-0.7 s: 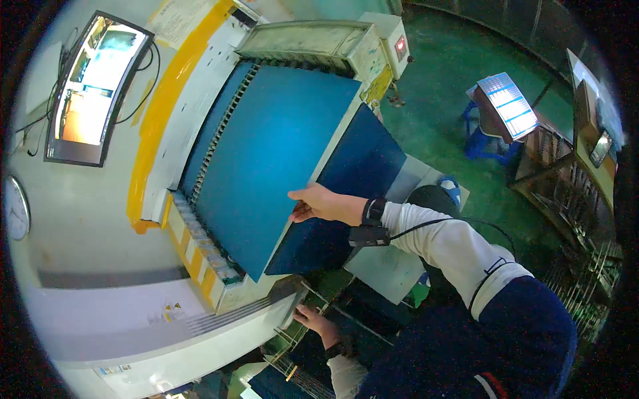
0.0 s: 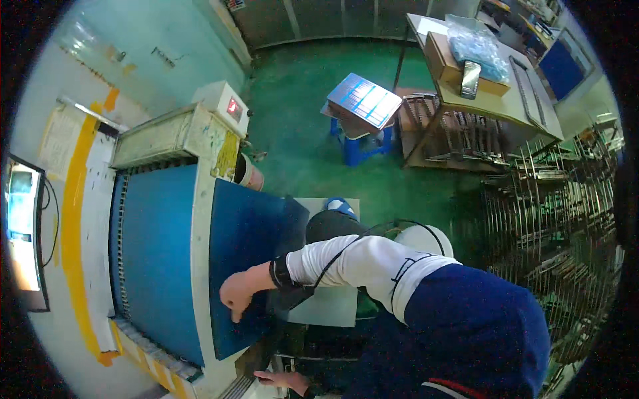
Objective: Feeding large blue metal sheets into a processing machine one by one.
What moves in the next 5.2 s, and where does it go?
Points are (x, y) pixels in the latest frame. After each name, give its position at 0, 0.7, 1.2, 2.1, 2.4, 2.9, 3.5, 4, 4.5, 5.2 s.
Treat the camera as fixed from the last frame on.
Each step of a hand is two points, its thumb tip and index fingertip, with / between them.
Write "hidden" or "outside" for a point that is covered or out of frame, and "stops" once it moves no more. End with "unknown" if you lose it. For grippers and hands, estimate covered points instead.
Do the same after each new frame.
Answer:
large blue metal sheet: (255, 257) (270, 261) (277, 263) stops
right hand: (239, 321)/(242, 307) (263, 285)/(261, 281) (268, 282)/(267, 277) stops

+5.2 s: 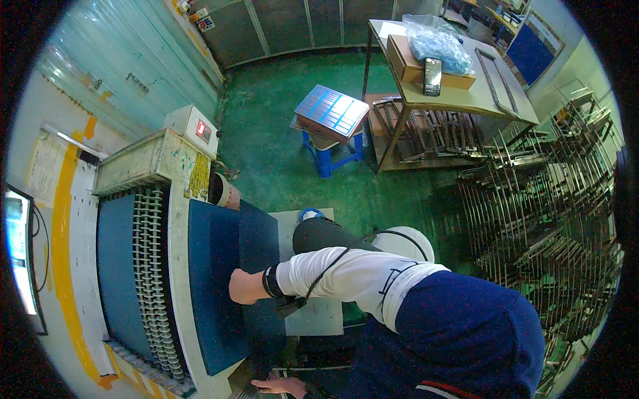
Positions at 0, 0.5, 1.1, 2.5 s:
large blue metal sheet: (259, 280) (258, 280) (258, 279) (128, 298)
left hand: (254, 381)/(257, 385) (255, 382)/(258, 386) (253, 380)/(258, 384) (293, 357)/(301, 349)
right hand: (252, 298)/(248, 294) (252, 298)/(248, 294) (251, 298)/(248, 293) (200, 291)/(180, 284)

